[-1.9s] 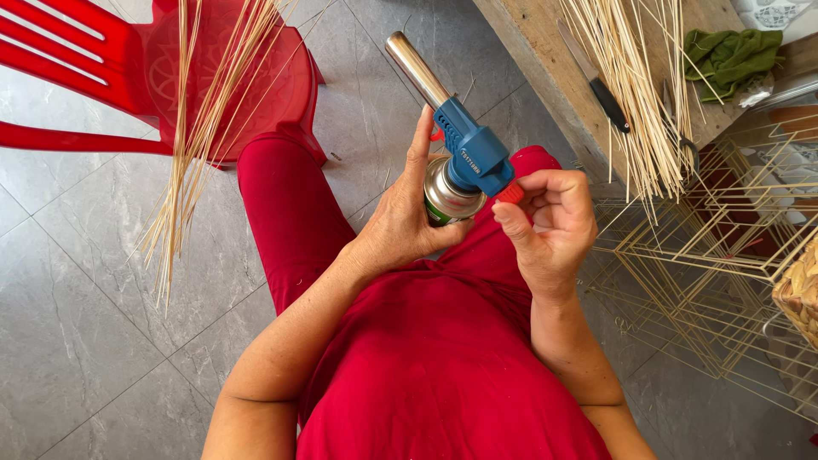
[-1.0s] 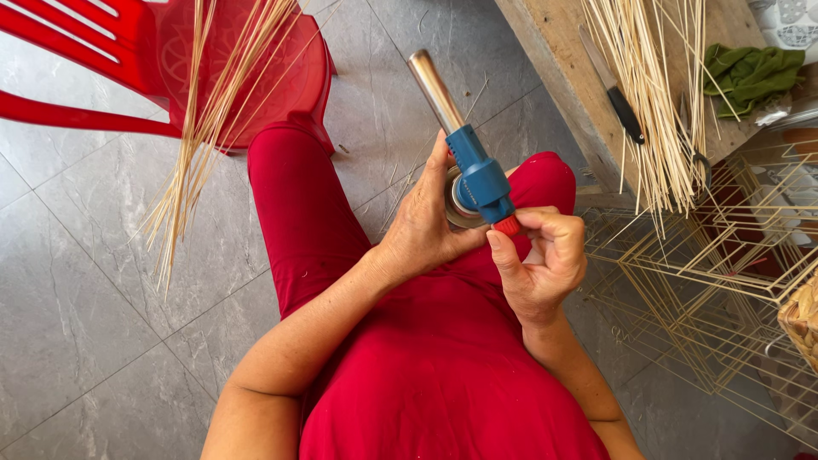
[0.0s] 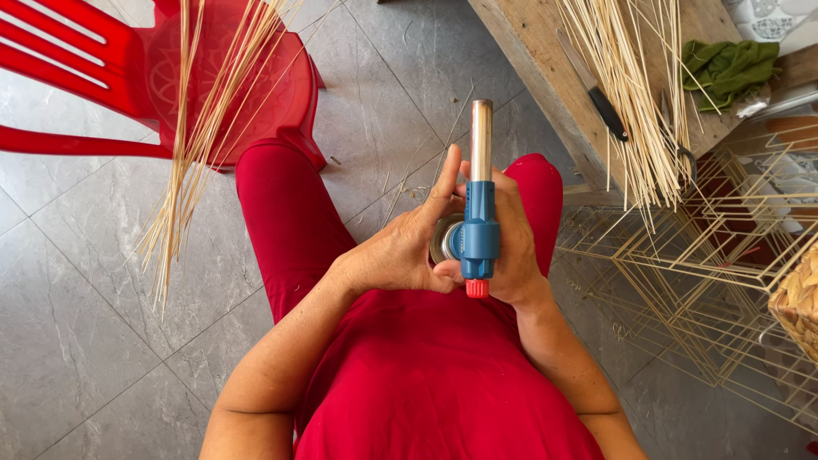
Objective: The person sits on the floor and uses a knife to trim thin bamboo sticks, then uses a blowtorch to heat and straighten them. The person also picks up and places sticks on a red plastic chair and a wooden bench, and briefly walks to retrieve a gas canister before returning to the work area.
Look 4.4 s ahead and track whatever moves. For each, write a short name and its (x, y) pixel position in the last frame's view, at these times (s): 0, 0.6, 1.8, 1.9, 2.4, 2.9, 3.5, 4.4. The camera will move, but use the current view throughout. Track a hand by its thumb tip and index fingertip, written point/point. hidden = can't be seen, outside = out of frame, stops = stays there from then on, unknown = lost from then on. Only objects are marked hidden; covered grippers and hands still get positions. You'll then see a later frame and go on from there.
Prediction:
blue blowtorch on green gas canister: (464, 238) (467, 239) (469, 233) (468, 233) (453, 198) (453, 187) (453, 180) (457, 209)
left hand: (452, 277)/(446, 148) (453, 274)/(466, 152) (455, 269)/(467, 149) (454, 268)/(470, 149) (465, 240)/(440, 139) (469, 228)/(439, 133) (470, 214)/(433, 126) (469, 240)/(432, 127)
right hand: (432, 273)/(463, 174) (429, 257)/(466, 184) (433, 251)/(464, 190) (433, 251)/(464, 188) (455, 249)/(492, 175) (469, 222)/(501, 203) (478, 207)/(499, 200) (434, 269)/(461, 159)

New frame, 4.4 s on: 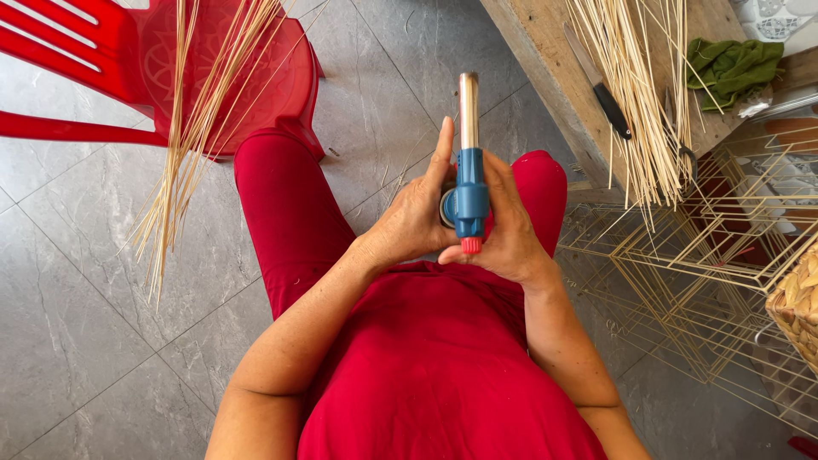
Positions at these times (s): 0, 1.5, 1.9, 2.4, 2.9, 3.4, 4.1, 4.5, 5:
blue blowtorch on green gas canister: (461, 204) (451, 175) (474, 206) (475, 202) (458, 173) (456, 166) stops
left hand: (472, 235)/(438, 120) (473, 209)/(437, 125) (467, 247)/(450, 131) (470, 246)/(456, 128) (474, 223)/(442, 121) (481, 212)/(436, 119) (480, 210)/(439, 116) (481, 206)/(437, 115) (479, 204)/(432, 116)
right hand: (437, 264)/(467, 153) (464, 199)/(479, 218) (436, 234)/(464, 156) (435, 222)/(471, 152) (470, 215)/(506, 187) (480, 197)/(500, 191) (482, 191)/(502, 189) (485, 189)/(498, 192) (475, 190)/(499, 185)

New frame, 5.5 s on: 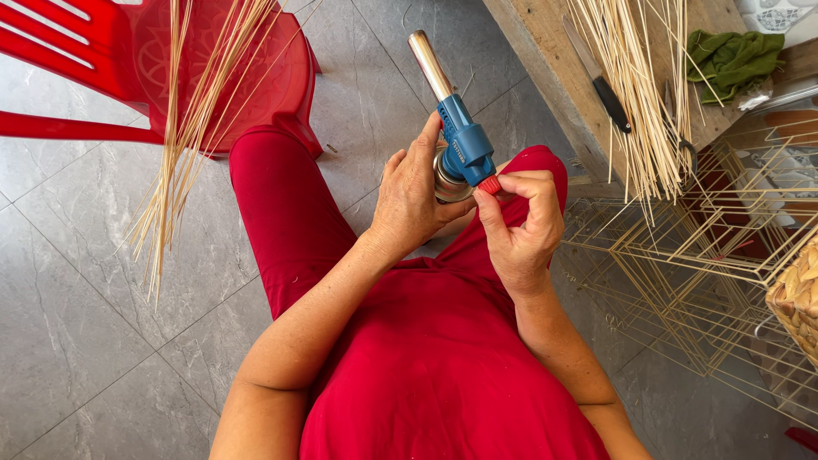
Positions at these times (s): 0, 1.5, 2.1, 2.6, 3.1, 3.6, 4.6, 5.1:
blue blowtorch on green gas canister: (459, 162) (459, 160) (458, 162) (459, 162) (483, 199) (485, 200) (435, 166) (470, 197)
left hand: (478, 204)/(434, 113) (479, 203)/(435, 112) (478, 205)/(435, 115) (476, 205)/(437, 114) (484, 248)/(466, 124) (485, 252)/(472, 127) (452, 207)/(406, 82) (463, 244)/(449, 123)
right hand: (476, 187)/(503, 181) (473, 189)/(507, 179) (474, 188)/(502, 185) (472, 191)/(500, 186) (446, 230)/(478, 145) (452, 213)/(482, 154) (463, 223)/(475, 151) (439, 234)/(466, 142)

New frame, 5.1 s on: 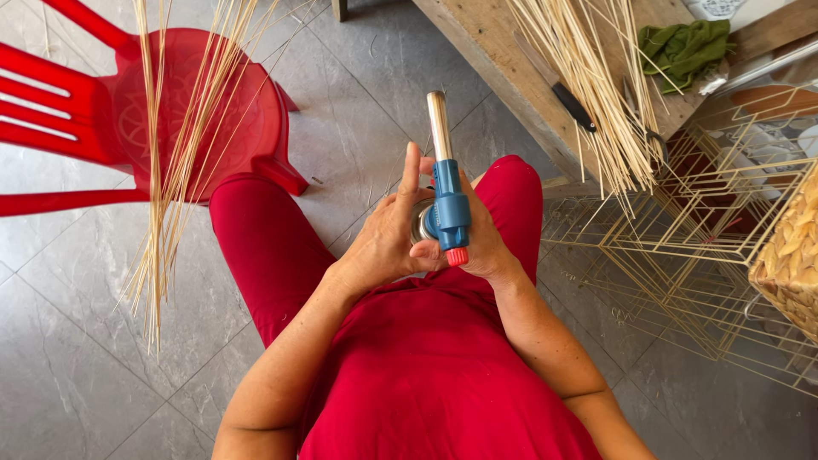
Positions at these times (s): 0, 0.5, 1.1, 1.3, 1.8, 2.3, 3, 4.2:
blue blowtorch on green gas canister: (438, 217) (447, 221) (438, 199) (428, 187) (451, 149) (547, 81) outside outside
left hand: (441, 261)/(408, 150) (450, 262)/(424, 149) (442, 237)/(408, 136) (455, 221)/(403, 125) (468, 183)/(430, 97) (507, 154)/(499, 55) (384, 204)/(378, 184) (401, 203)/(400, 181)
right hand: (411, 257)/(427, 166) (415, 241)/(437, 166) (419, 231)/(445, 167) (440, 220)/(478, 170) (469, 167)/(496, 148) (548, 92)/(568, 64) outside (584, 109)/(590, 95)

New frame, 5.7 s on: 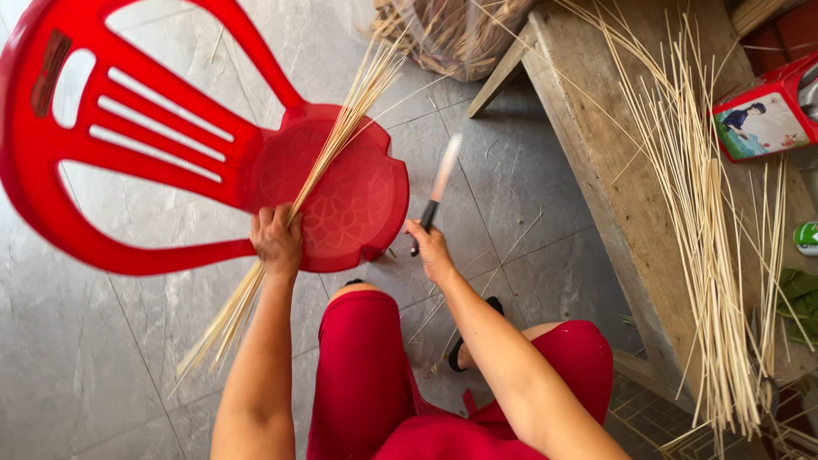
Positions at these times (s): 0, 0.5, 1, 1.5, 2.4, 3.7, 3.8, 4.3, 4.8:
black-handled knife: (435, 199) (488, 197) (540, 207) (548, 231) (551, 343) (500, 235) (420, 238) hidden outside
small bundle of thin bamboo sticks: (300, 202) (358, 166) (420, 151) (411, 167) (544, 82) (565, 57) stops
red plastic chair: (320, 192) (375, 176) (432, 166) stops
left hand: (300, 215)/(292, 207) (352, 195)/(347, 181) (410, 184)/(404, 156) (403, 186)/(403, 164) (526, 98)/(532, 84) (465, 246)/(428, 220) (387, 245)/(366, 223) unknown
right hand: (409, 219)/(408, 224) (466, 194)/(458, 208) (515, 210)/(509, 222) (524, 251)/(512, 261) (534, 370)/(538, 379) (516, 279)/(501, 286) (459, 282)/(439, 307) unknown

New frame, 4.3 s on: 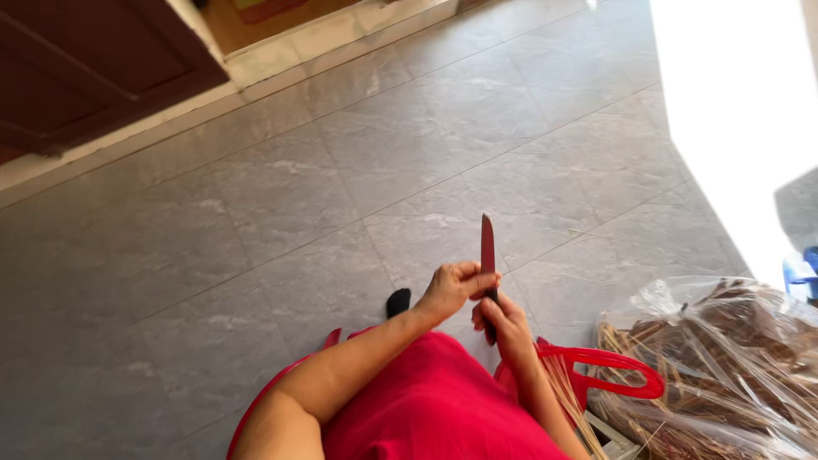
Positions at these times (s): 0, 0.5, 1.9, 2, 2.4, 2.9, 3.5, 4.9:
black-handled knife: (489, 281) (458, 222) outside outside outside outside stops
left hand: (491, 279)/(492, 284) (394, 223)/(401, 218) outside outside outside outside outside outside
right hand: (487, 300)/(474, 298) (455, 240)/(452, 233) outside outside outside outside outside outside

